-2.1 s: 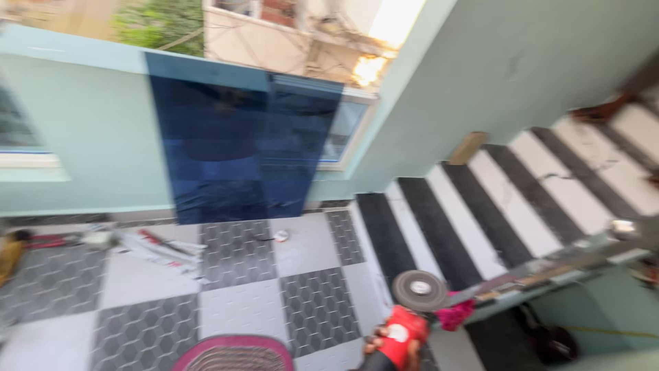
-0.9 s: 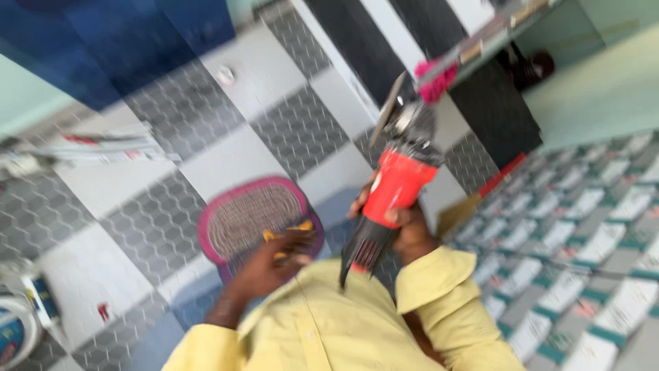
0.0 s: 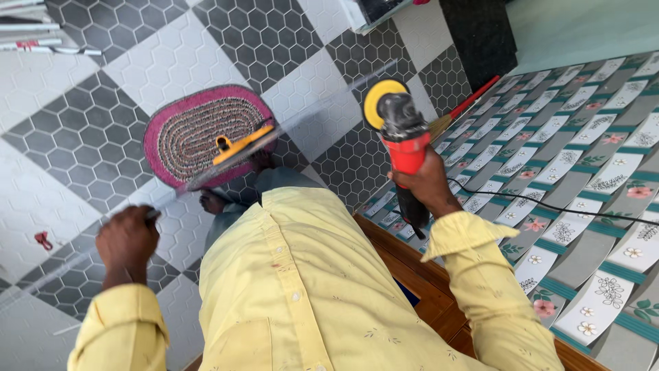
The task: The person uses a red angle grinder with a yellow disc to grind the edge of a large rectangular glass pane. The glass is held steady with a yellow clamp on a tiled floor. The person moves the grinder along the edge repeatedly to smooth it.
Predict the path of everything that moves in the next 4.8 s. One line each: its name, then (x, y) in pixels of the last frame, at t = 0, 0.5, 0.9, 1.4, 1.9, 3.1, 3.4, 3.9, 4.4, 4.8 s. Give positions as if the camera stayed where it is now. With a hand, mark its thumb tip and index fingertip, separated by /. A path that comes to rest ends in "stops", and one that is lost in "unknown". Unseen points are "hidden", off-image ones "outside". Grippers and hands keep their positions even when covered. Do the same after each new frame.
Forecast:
red angle grinder with yellow disc: (405, 147) (369, 134) (358, 130) (368, 125) (388, 110) (394, 113) (367, 128) (430, 84) (427, 89) (425, 89)
large glass pane with yellow suction clamp: (232, 168) (239, 162) (244, 164) (241, 162) (239, 159) (249, 159) stops
left hand: (154, 215)/(150, 213) (156, 208)/(150, 210) (158, 212)/(157, 206) (156, 216)/(157, 210) (154, 221)/(154, 216) (154, 228)/(153, 224) (153, 226)/(153, 222) (151, 232)/(151, 229) stops
right hand: (389, 175)/(402, 147) (363, 164)/(375, 133) (355, 163)/(366, 132) (362, 156)/(374, 128) (378, 141)/(390, 117) (385, 143)/(397, 120) (366, 159)/(375, 129) (417, 109)/(428, 94) (414, 115)/(424, 99) (411, 117)/(420, 99)

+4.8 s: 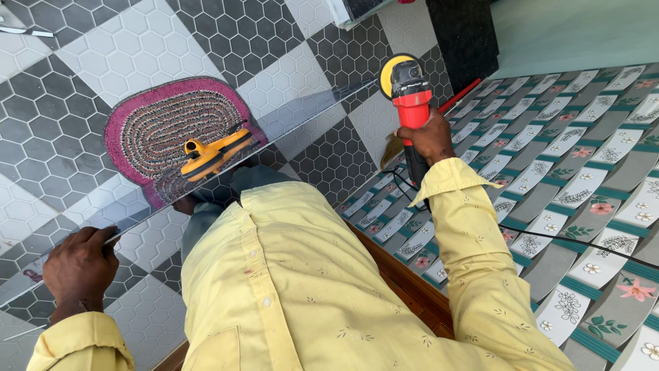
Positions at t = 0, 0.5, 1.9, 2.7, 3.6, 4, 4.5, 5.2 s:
red angle grinder with yellow disc: (412, 106) (393, 118) (323, 163) (408, 100) (332, 154) (379, 125) (421, 123) (401, 111)
large glass pane with yellow suction clamp: (210, 171) (211, 171) (212, 174) (212, 168) (216, 170) (218, 166) stops
left hand: (109, 244)/(111, 237) (109, 241)/(110, 237) (122, 238)/(121, 233) (120, 236)/(120, 229) (130, 231)/(129, 229) (130, 228)/(128, 225) (131, 228)/(131, 227) (131, 231)/(131, 229)
right hand: (395, 135)/(406, 115) (382, 148)/(392, 125) (324, 191)/(337, 155) (393, 128)/(413, 108) (328, 185)/(345, 147) (368, 155)/(387, 129) (400, 146)/(417, 125) (392, 139)/(409, 111)

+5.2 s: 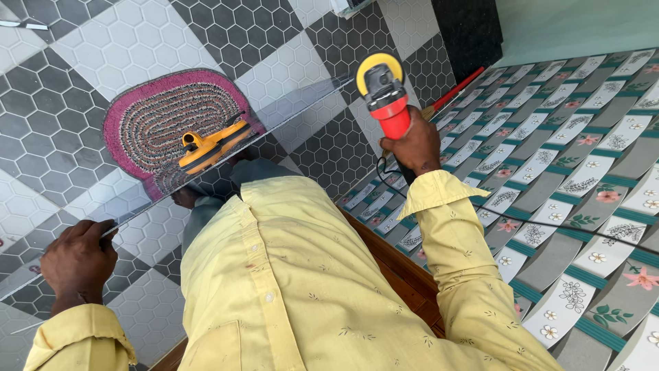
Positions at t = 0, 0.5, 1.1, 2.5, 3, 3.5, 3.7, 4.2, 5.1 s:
red angle grinder with yellow disc: (390, 113) (408, 96) (352, 149) (258, 172) (269, 165) (271, 159) (247, 172) (288, 156) (398, 49)
large glass pane with yellow suction clamp: (208, 164) (206, 166) (202, 173) (185, 167) (181, 163) (180, 156) (181, 153) (197, 144) (205, 132)
left hand: (108, 231)/(109, 230) (106, 236)/(108, 233) (130, 222)/(133, 213) (142, 191)/(144, 187) (140, 190)/(144, 187) (139, 188)/(140, 187) (139, 186)/(138, 185) (143, 182)/(139, 180) (136, 184)/(135, 183)
right hand: (381, 142)/(399, 114) (393, 124)/(411, 105) (334, 177)/(351, 146) (249, 208)/(266, 173) (256, 197)/(272, 165) (256, 193)/(276, 160) (246, 208)/(264, 174) (278, 191)/(302, 159) (379, 73)/(396, 58)

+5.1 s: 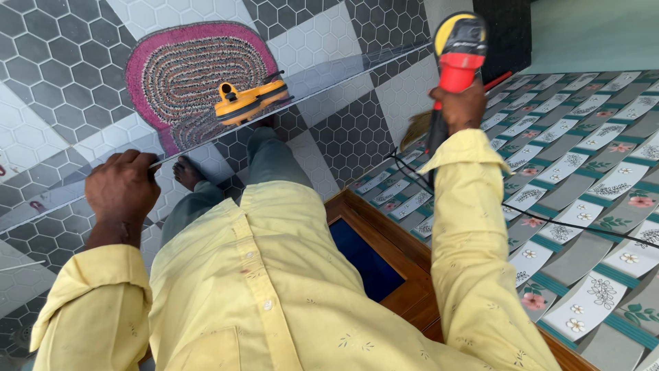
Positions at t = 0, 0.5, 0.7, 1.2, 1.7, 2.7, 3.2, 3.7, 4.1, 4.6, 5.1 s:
red angle grinder with yellow disc: (459, 68) (436, 121) (359, 145) (302, 152) (303, 153) (315, 150) (439, 90) (482, 106) (323, 147) (293, 136) (426, 68)
large glass pane with yellow suction clamp: (235, 120) (251, 115) (256, 111) (248, 114) (243, 117) (245, 115) (257, 118) (255, 118) (232, 105) (231, 102) (237, 102)
left hand: (152, 165)/(152, 164) (186, 149)/(185, 148) (196, 141)/(192, 139) (193, 140)/(190, 140) (194, 141)/(194, 140) (197, 141)/(194, 138) (183, 154)/(186, 155) (173, 154)/(174, 155) (173, 134)/(167, 131) (175, 131)/(173, 129) (158, 144)/(157, 143)
right hand: (432, 90)/(453, 77) (408, 147)/(433, 124) (341, 176)/(367, 141) (293, 188)/(316, 148) (292, 188)/(318, 149) (298, 184)/(324, 150) (414, 117)/(432, 97) (450, 125)/(476, 107) (305, 178)/(330, 145) (280, 170)/(307, 134) (400, 96)/(423, 75)

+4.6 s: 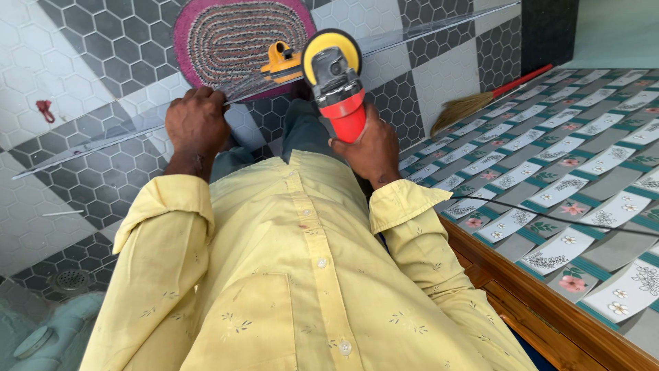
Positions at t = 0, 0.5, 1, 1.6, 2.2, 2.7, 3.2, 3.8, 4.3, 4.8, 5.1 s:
red angle grinder with yellow disc: (343, 109) (469, 44) (494, 66) (308, 109) (410, 64) (478, 47) (435, 95) (316, 100) (400, 66) (495, 37) (499, 35)
large glass pane with yellow suction clamp: (276, 79) (279, 80) (276, 83) (265, 68) (268, 60) (259, 77) (275, 62) (265, 63) (272, 64) (273, 68) (273, 75)
left hand: (223, 107)/(221, 106) (206, 120)/(205, 120) (208, 124)/(209, 122) (206, 97)/(205, 97) (208, 96)/(205, 92) (165, 125)/(166, 125) (205, 95)/(203, 95) (205, 96)/(205, 92) (207, 101)/(205, 98) (180, 114)/(181, 113) (175, 123)/(176, 123)
right hand: (330, 142)/(356, 107) (441, 72)/(465, 51) (461, 93)/(488, 71) (303, 143)/(325, 102) (388, 94)/(417, 70) (452, 69)/(471, 57) (410, 117)/(436, 91) (311, 131)/(333, 86) (379, 92)/(409, 64) (465, 60)/(486, 44) (472, 58)/(492, 40)

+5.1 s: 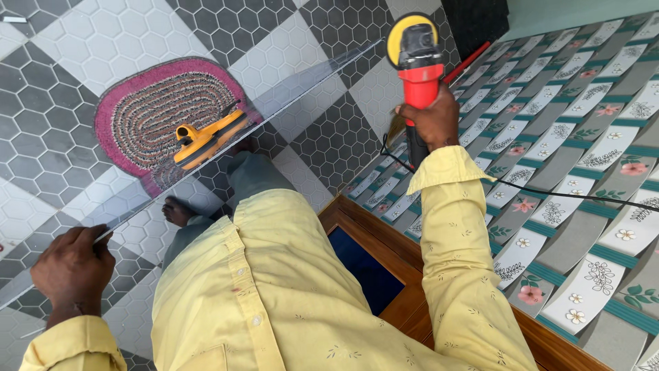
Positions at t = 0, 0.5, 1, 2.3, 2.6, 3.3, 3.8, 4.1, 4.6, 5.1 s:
red angle grinder with yellow disc: (421, 81) (427, 77) (424, 76) (419, 83) (429, 74) (374, 102) (276, 165) (240, 178) (263, 162) (317, 121)
large glass pane with yellow suction clamp: (203, 157) (205, 157) (207, 158) (204, 156) (202, 157) (177, 143) (201, 146) (192, 150) (190, 148) (198, 145)
left hand: (98, 240)/(100, 239) (99, 242)/(101, 243) (98, 245)/(103, 241) (96, 240)/(98, 238) (93, 241)/(96, 240) (91, 204)/(93, 205) (150, 178)/(149, 176) (142, 183)/(146, 177) (144, 181)/(148, 175) (149, 184)/(147, 183)
right hand: (399, 110)/(416, 87) (403, 105)/(421, 83) (400, 107)/(419, 82) (397, 114)/(413, 91) (407, 102)/(421, 84) (357, 134)/(374, 104) (271, 200)/(290, 159) (239, 212)/(255, 166) (258, 196)/(277, 156) (303, 154)/(326, 124)

